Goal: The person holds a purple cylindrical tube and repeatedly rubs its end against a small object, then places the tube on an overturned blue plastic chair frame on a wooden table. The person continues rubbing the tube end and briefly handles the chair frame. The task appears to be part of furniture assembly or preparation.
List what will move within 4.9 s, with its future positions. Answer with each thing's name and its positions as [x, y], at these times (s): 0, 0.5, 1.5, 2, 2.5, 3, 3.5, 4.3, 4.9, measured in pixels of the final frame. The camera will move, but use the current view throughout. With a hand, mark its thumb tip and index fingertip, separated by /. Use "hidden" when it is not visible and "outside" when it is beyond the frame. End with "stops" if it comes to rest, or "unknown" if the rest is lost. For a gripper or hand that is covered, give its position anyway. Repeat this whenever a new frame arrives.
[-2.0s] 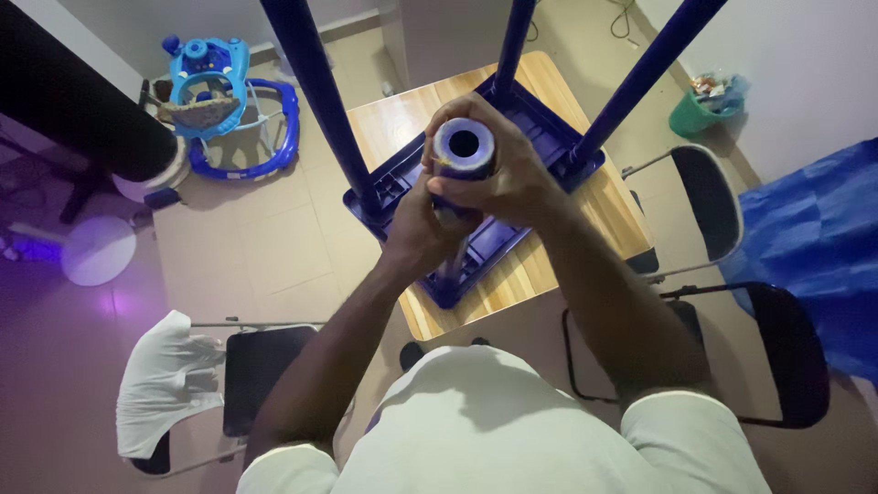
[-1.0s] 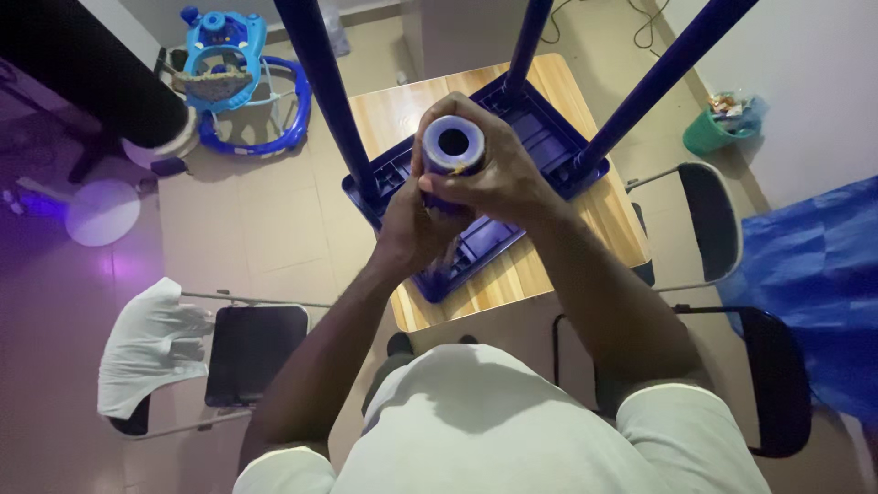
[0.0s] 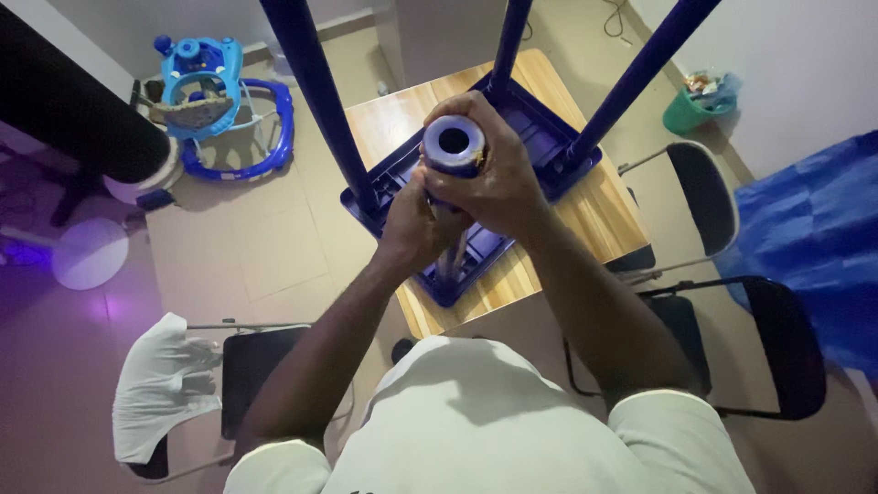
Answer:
left hand: [476, 214]/[461, 176] [480, 213]/[462, 170] [479, 215]/[465, 180] [469, 195]/[462, 172] [482, 214]/[467, 174] stops
right hand: [423, 174]/[437, 127] [422, 173]/[435, 133] [423, 180]/[432, 126] [427, 174]/[438, 128] [420, 188]/[425, 142] [428, 181]/[438, 133] [434, 173]/[446, 131] [432, 179]/[444, 134] [427, 186]/[439, 140]

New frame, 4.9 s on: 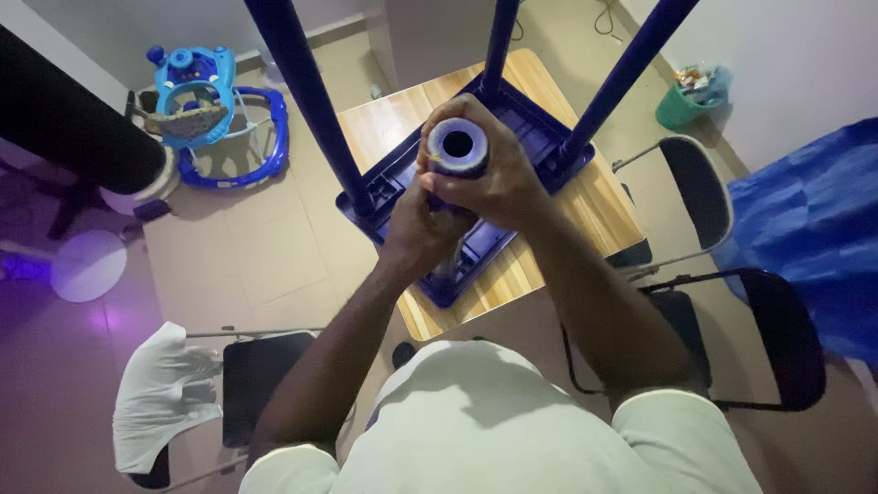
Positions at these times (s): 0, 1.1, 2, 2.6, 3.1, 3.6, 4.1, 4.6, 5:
right hand: [419, 188]/[429, 141] [427, 196]/[428, 146] [421, 173]/[432, 127] [419, 202]/[417, 156] [422, 182]/[429, 134] [417, 173]/[429, 130] [410, 194]/[413, 151] [418, 175]/[426, 126] [422, 175]/[431, 123]

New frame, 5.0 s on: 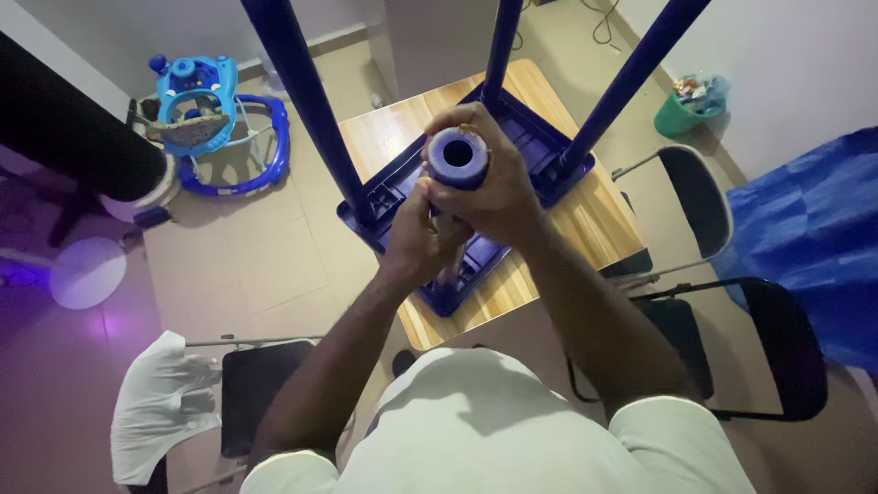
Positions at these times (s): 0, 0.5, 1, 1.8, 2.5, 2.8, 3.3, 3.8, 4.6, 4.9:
right hand: [429, 180]/[440, 129] [428, 177]/[443, 134] [425, 210]/[428, 163] [426, 210]/[426, 161] [420, 195]/[429, 156] [427, 174]/[441, 135] [421, 201]/[423, 161] [428, 178]/[439, 137] [422, 182]/[435, 133] [421, 193]/[425, 147]

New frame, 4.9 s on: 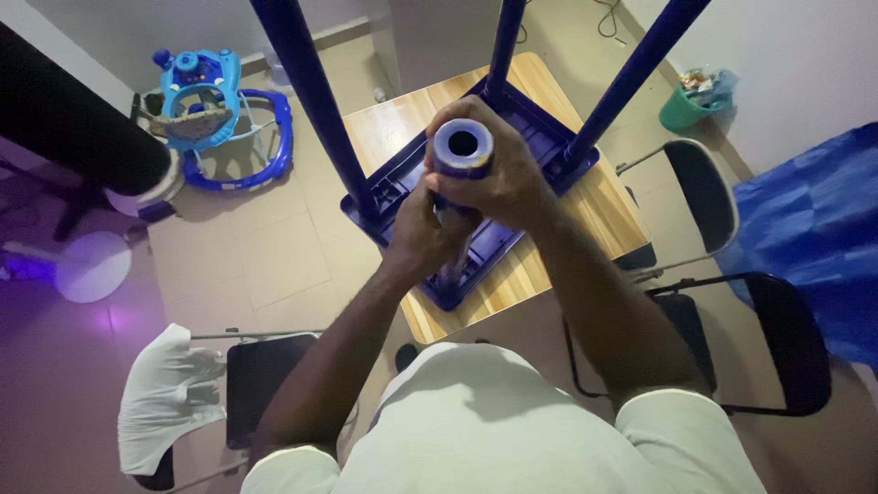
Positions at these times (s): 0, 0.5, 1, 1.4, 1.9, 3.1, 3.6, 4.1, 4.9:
left hand: [482, 213]/[463, 179] [485, 218]/[466, 182] [490, 225]/[477, 193] [490, 225]/[476, 188] [485, 221]/[469, 187] [488, 216]/[470, 184] [481, 207]/[462, 174] [489, 213]/[471, 178] [490, 215]/[473, 178]
right hand: [427, 190]/[432, 144] [436, 170]/[455, 127] [430, 200]/[435, 154] [432, 203]/[437, 156] [428, 204]/[436, 159] [430, 194]/[437, 149] [435, 168]/[452, 128] [437, 176]/[453, 137] [437, 175]/[459, 136]

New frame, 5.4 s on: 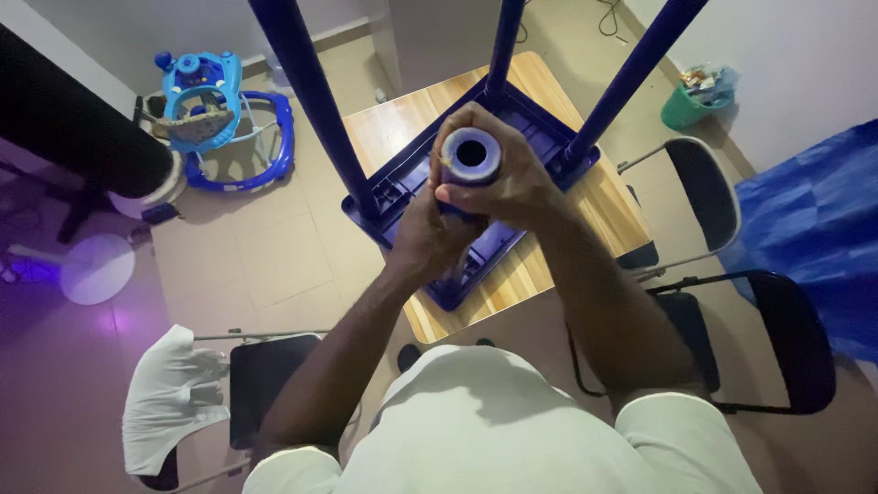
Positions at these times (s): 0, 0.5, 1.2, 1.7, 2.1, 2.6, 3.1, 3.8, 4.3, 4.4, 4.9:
purple plastic tube leg: [464, 200] [463, 195] [463, 198] [460, 198] [460, 196] [458, 193] [455, 199] [453, 193] [448, 182] [439, 183] [392, 194]
left hand: [490, 217]/[470, 180] [488, 217]/[468, 187] [489, 219]/[468, 181] [489, 216]/[467, 175] [484, 213]/[464, 176] [482, 211]/[462, 174] [475, 203]/[467, 169] [480, 211]/[458, 178] [477, 203]/[448, 147] [469, 196]/[439, 144] [390, 176]/[359, 148]
right hand: [432, 203]/[436, 154] [432, 188]/[444, 142] [434, 199]/[436, 151] [432, 188]/[441, 142] [433, 185]/[440, 141] [438, 171]/[450, 126] [424, 188]/[435, 142] [422, 183]/[433, 128] [428, 193]/[417, 113] [435, 192]/[424, 121] [450, 235]/[444, 189]

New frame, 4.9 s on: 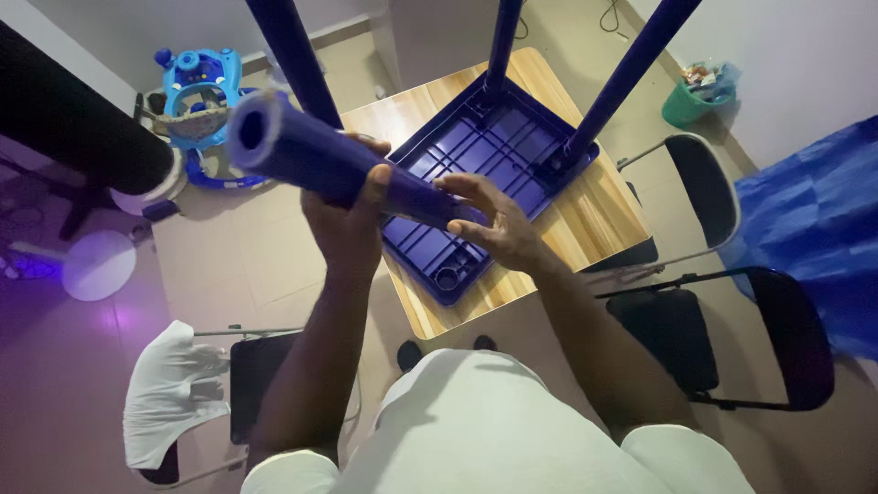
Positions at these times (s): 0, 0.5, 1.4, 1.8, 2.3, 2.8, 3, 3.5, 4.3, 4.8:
purple plastic tube leg: [391, 188] [387, 214] [477, 223] [469, 239] [462, 253] [456, 265] [458, 261] [501, 237] [524, 213] [505, 195]
left hand: [386, 172]/[354, 143] [293, 208]/[282, 184] [382, 232]/[396, 219] [408, 239]/[413, 232] [402, 252]/[409, 245] [397, 262]/[403, 258] [399, 257]/[407, 253] [423, 246]/[434, 241] [434, 253]/[436, 253] [430, 239]/[436, 241]
right hand: [451, 229]/[445, 182] [529, 217]/[515, 224] [608, 212]/[590, 204] [599, 239]/[581, 225] [588, 254]/[564, 246] [578, 272]/[555, 259] [578, 268]/[559, 256] [614, 217]/[587, 213] [589, 167]/[577, 174] [553, 150]/[545, 158]

